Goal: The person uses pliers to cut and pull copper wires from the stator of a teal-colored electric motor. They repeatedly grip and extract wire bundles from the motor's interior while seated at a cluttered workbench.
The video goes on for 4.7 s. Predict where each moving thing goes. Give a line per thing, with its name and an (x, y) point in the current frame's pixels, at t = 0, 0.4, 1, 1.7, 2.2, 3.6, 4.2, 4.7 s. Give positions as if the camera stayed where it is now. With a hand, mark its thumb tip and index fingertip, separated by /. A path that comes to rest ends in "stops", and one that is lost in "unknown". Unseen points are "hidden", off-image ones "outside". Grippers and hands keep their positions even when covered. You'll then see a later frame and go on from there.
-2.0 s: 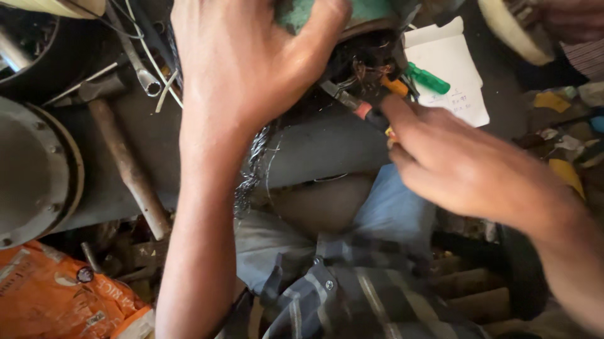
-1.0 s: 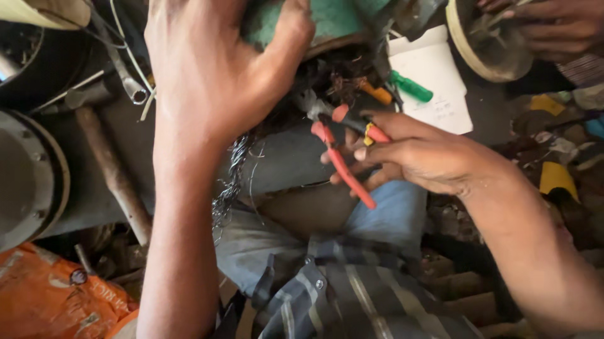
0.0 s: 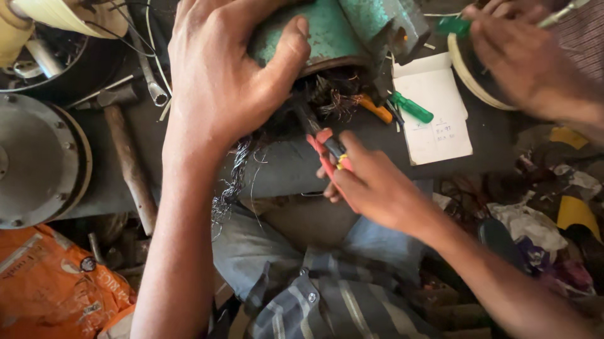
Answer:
red-handled pliers: (323, 143) (325, 140) (324, 138) (331, 139) (329, 137) (325, 146) (332, 135) (333, 153)
teal electric motor: (316, 45) (311, 43) (310, 44) (309, 41) (308, 40) (301, 45) (293, 39) (294, 38)
left hand: (292, 31)/outside (288, 30)/outside (292, 34)/outside (283, 37)/(277, 5) (278, 39)/(268, 12) (289, 40)/(278, 19) (278, 41)/(275, 17) (255, 49)/(251, 35)
right hand: (335, 171)/(333, 155) (349, 162)/(321, 136) (334, 164)/(327, 140) (348, 160)/(316, 134) (336, 166)/(310, 137) (327, 166)/(328, 153) (334, 155)/(313, 129) (339, 173)/(327, 152)

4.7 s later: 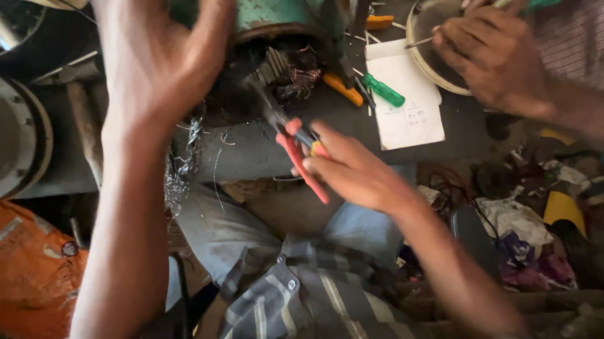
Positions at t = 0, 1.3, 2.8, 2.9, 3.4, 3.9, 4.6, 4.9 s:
red-handled pliers: (293, 133) (358, 147) (292, 125) (353, 123) stops
teal electric motor: (274, 24) (258, 15) stops
thin bundle of dark copper wires: hidden hidden (256, 162) (253, 161) (272, 158) (262, 151) (236, 126) (237, 129)
right hand: (306, 158)/(296, 137) (380, 164)/(371, 143) (297, 141)/(289, 123) (272, 141)/(248, 129) (234, 143)/(228, 125) (284, 148)/(247, 130) (269, 102)/(240, 92) (263, 104)/(238, 89)

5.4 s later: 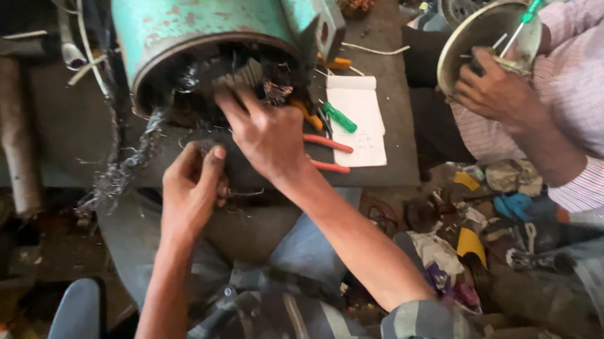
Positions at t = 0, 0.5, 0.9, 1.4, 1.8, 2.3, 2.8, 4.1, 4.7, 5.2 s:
red-handled pliers: (313, 149) (313, 149) (313, 149) (313, 149) (313, 149) (284, 158) (309, 189) (265, 164) (264, 156) (290, 177)
teal electric motor: (215, 41) (215, 41) (215, 41) (215, 41) (215, 41) (215, 41) (215, 41) (248, 55) (248, 62) (221, 69)
thin bundle of dark copper wires: (206, 153) (205, 155) (212, 152) (207, 147) (203, 153) (203, 156) (200, 178) (206, 206) (206, 206) hidden
left hand: (221, 148)/(223, 160) (226, 142)/(226, 147) (228, 142)/(230, 144) (217, 146)/(230, 154) (205, 153)/(220, 168) (205, 169)/(203, 174) (196, 204)/(212, 221) (211, 62)/(205, 26) (202, 71)/(199, 49) (231, 137)/(219, 102)
right hand: (239, 106)/(219, 84) (246, 116)/(230, 92) (244, 117)/(237, 111) (229, 163)/(229, 155) (257, 193)/(258, 184) (297, 176)/(302, 149) (326, 201)/(319, 189) (272, 182)/(268, 163) (261, 183)/(272, 174) (305, 191)/(290, 178)

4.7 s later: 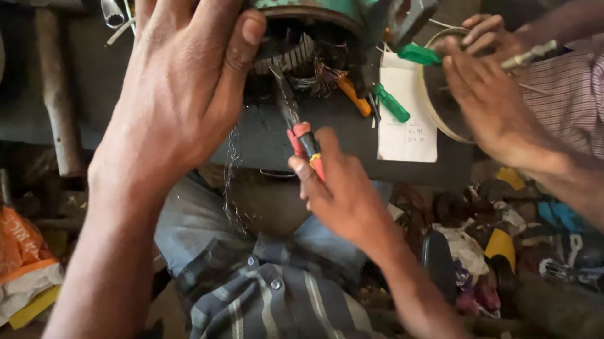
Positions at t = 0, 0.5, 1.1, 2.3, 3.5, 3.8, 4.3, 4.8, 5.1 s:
red-handled pliers: (302, 136) (330, 165) (330, 152) (306, 125) (313, 130) (312, 128) (322, 142) (306, 129) (307, 132)
teal electric motor: (302, 21) (265, 26) (266, 23) (262, 11) (258, 17) (262, 16) (257, 17) (259, 12) (260, 8)
left hand: (248, 28)/outside (268, 109)/(258, 67) (279, 90)/(270, 79) (272, 91)/(267, 71) (267, 76)/(262, 66) stops
right hand: (293, 163)/(306, 153) (342, 180)/(325, 160) (339, 168)/(323, 154) (297, 156)/(308, 140) (307, 151)/(308, 139) (303, 158)/(318, 140) (332, 151)/(312, 134) (299, 154)/(307, 141) (301, 161)/(312, 153)

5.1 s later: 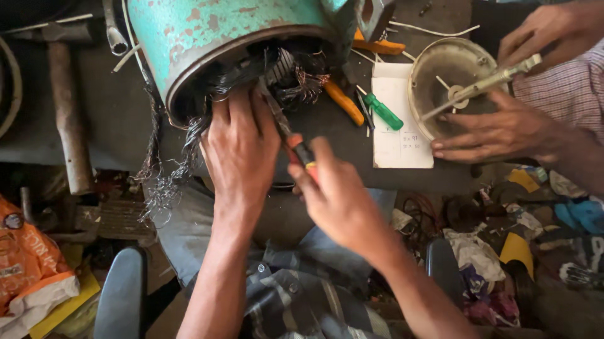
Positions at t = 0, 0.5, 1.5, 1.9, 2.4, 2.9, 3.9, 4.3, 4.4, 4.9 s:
red-handled pliers: (294, 143) (305, 121) (292, 120) (300, 116) (303, 111) (313, 125) (356, 161) (356, 168) (354, 167) (352, 164)
teal electric motor: (245, 36) (234, 38) (234, 43) (239, 43) (240, 42) (241, 41) (250, 39) (229, 53) (228, 55) (239, 64)
left hand: (257, 95)/(252, 86) (263, 101)/(255, 97) (262, 100)/(256, 99) (257, 101)/(250, 85) (259, 106)/(252, 86) (268, 109)/(263, 101) (273, 87)/(261, 86) (248, 75)/(237, 62) (253, 68)/(244, 58) (295, 120)/(245, 94)
right hand: (295, 170)/(306, 163) (311, 138)/(305, 123) (304, 152)/(301, 118) (313, 123)/(297, 107) (312, 114)/(297, 110) (321, 151)/(311, 122) (355, 179)/(358, 163) (355, 184)/(359, 172) (353, 184)/(361, 175) (351, 184)/(355, 170)

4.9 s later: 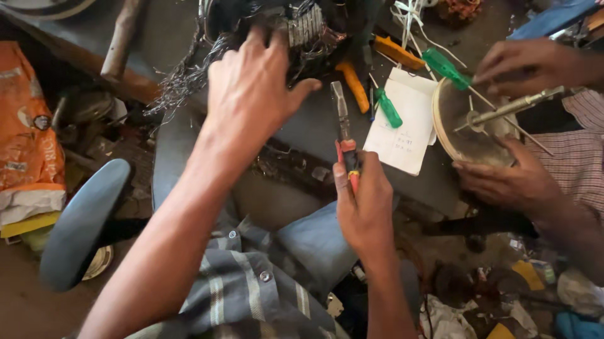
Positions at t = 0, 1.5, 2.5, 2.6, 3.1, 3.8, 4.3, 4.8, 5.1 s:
red-handled pliers: (347, 146) (308, 63) stops
thin bundle of dark copper wires: hidden (249, 103) (250, 98) (249, 95) (253, 99) (260, 95) (261, 87) (263, 85) (259, 70)
left hand: (312, 84)/(278, 39) (226, 188)/(246, 118) (241, 80)/(265, 90) (236, 77)/(256, 93) (237, 102)/(249, 99) (252, 58)/(282, 71) (252, 69)/(281, 80) (263, 74)/(275, 89) (260, 79)/(259, 93)
right hand: (339, 164)/(348, 156) (272, 55)/(269, 47) (305, 121)/(302, 112) (296, 121)/(293, 113) (293, 108)/(290, 95) (282, 89)/(274, 78) (270, 106)/(259, 86) (288, 61)/(285, 43) (293, 82)/(292, 61)

